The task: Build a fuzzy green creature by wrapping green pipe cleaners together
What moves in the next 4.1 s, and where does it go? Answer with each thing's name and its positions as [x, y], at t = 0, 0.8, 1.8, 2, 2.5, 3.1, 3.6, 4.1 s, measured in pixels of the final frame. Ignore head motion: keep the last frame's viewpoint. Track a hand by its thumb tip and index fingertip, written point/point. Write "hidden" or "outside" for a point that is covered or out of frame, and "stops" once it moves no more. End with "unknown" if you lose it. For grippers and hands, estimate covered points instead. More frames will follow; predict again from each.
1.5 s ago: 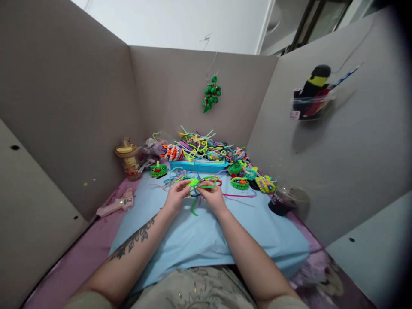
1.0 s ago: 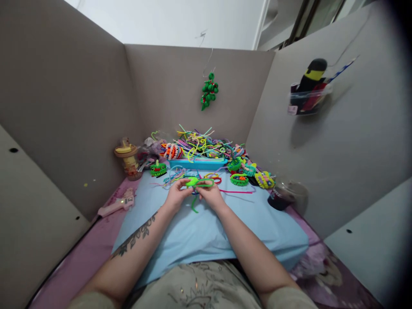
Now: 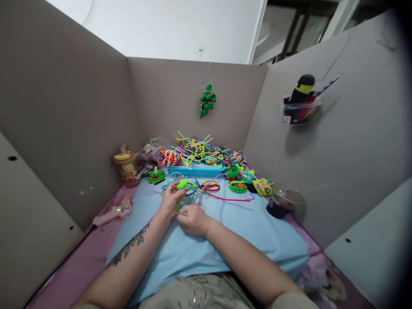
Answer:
left hand: [186, 191]/[179, 184] [180, 187]/[178, 178] [189, 192]/[186, 187] [188, 190]/[185, 186] [190, 191]/[187, 187] [190, 192]/[187, 188] [186, 189]/[183, 185] [185, 189]/[183, 186]
right hand: [181, 220]/[182, 223] [194, 187]/[192, 187] [195, 191]/[193, 194] [193, 192]/[191, 193] [195, 191]/[192, 191] [193, 191]/[191, 195] [192, 192]/[190, 194] [184, 204]/[179, 206]

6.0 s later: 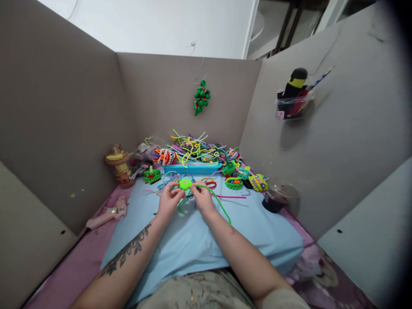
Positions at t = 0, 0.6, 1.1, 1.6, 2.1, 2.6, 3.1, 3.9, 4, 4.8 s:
green woven pipe cleaner creature: [185, 184] [184, 186] [182, 184] [172, 180] [171, 180] [182, 186] [168, 179] [177, 184] [179, 184] [184, 187]
left hand: [185, 191]/[178, 186] [181, 189]/[173, 186] [184, 190]/[179, 185] [169, 183]/[165, 180] [169, 183]/[164, 181] [183, 192]/[180, 188] [171, 185]/[169, 182] [180, 191]/[176, 186] [181, 192]/[177, 186] [184, 194]/[182, 189]
right hand: [192, 186]/[191, 187] [190, 188]/[189, 190] [189, 188]/[188, 188] [203, 192]/[202, 197] [197, 188]/[194, 185] [192, 189]/[192, 188] [211, 185]/[208, 181] [198, 187]/[197, 189] [199, 188]/[197, 189] [187, 195]/[188, 193]

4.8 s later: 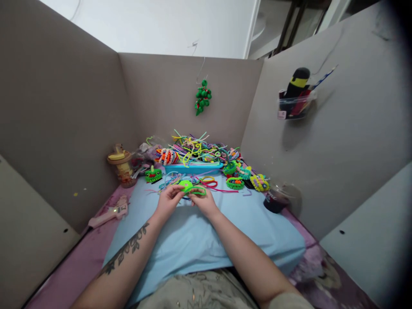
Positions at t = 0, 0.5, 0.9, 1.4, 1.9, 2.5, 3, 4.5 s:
green woven pipe cleaner creature: [185, 186] [188, 186] [196, 181] [211, 175] [188, 191] [184, 188] stops
left hand: [185, 193]/[184, 189] [186, 196]/[185, 195] [186, 199]/[187, 200] [168, 196]/[175, 187] [189, 198]/[186, 183] [186, 193]/[182, 180] [188, 196]/[183, 182] [189, 196]/[183, 184]
right hand: [188, 194]/[190, 193] [190, 192]/[191, 190] [199, 186]/[198, 187] [214, 180]/[214, 180] [196, 193]/[190, 193] [193, 192]/[192, 190] stops

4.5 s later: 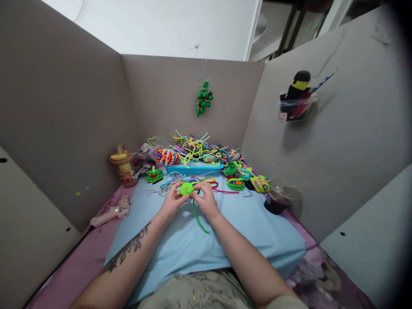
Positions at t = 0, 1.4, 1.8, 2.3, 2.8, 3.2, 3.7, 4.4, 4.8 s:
green woven pipe cleaner creature: [187, 189] [175, 184] [174, 183] [186, 188] [187, 190] [189, 190] [190, 186] [187, 188] [185, 189]
left hand: [190, 196]/[185, 184] [178, 186]/[173, 181] [178, 186]/[172, 179] [186, 193]/[183, 184] [187, 195]/[185, 185] [188, 193]/[186, 183] [190, 194]/[183, 190] [193, 194]/[184, 182] [187, 196]/[184, 185]
right hand: [193, 192]/[193, 191] [187, 201]/[183, 202] [197, 189]/[196, 183] [191, 191]/[192, 195] [193, 190]/[195, 191] [196, 188]/[198, 191] [197, 187]/[198, 189] [193, 189]/[193, 192] [203, 186]/[202, 179]

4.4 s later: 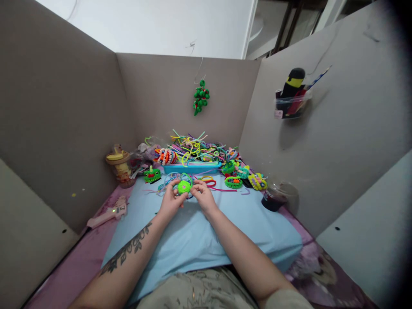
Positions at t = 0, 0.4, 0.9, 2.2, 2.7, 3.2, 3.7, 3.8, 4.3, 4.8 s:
green woven pipe cleaner creature: [184, 187] [183, 188] [176, 184] [181, 190] [183, 189] [180, 186] [177, 184] [174, 183] [176, 183] [184, 188]
left hand: [190, 193]/[181, 181] [185, 196]/[181, 184] [177, 191]/[174, 181] [183, 194]/[182, 185] [185, 195]/[182, 184] [184, 191]/[177, 182] [181, 189]/[172, 181] [179, 188]/[170, 181] [181, 189]/[173, 181] [189, 195]/[181, 185]
right hand: [191, 189]/[191, 191] [201, 185]/[199, 179] [198, 187]/[196, 189] [201, 186]/[197, 184] [189, 194]/[189, 192] [184, 200]/[185, 186] [191, 193]/[188, 193] [187, 197]/[185, 197] [196, 187]/[192, 198] [192, 190]/[193, 189]

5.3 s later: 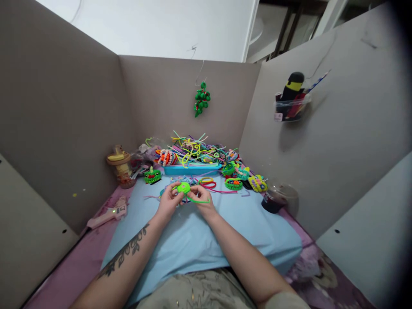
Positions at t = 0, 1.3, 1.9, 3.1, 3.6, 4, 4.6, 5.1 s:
green woven pipe cleaner creature: [183, 188] [188, 192] [188, 191] [190, 185] [192, 186] [187, 193] [194, 183] [184, 186]
left hand: [186, 193]/[181, 185] [189, 196]/[185, 190] [189, 196]/[183, 189] [187, 192]/[186, 193] [180, 191]/[182, 190] [177, 188]/[177, 191] [181, 190]/[178, 191] [185, 193]/[182, 185]
right hand: [189, 193]/[189, 191] [195, 188]/[195, 188] [193, 190]/[194, 194] [195, 189]/[197, 190] [197, 188]/[197, 189] [192, 195]/[193, 195] [199, 186]/[201, 188] [191, 192]/[191, 191]

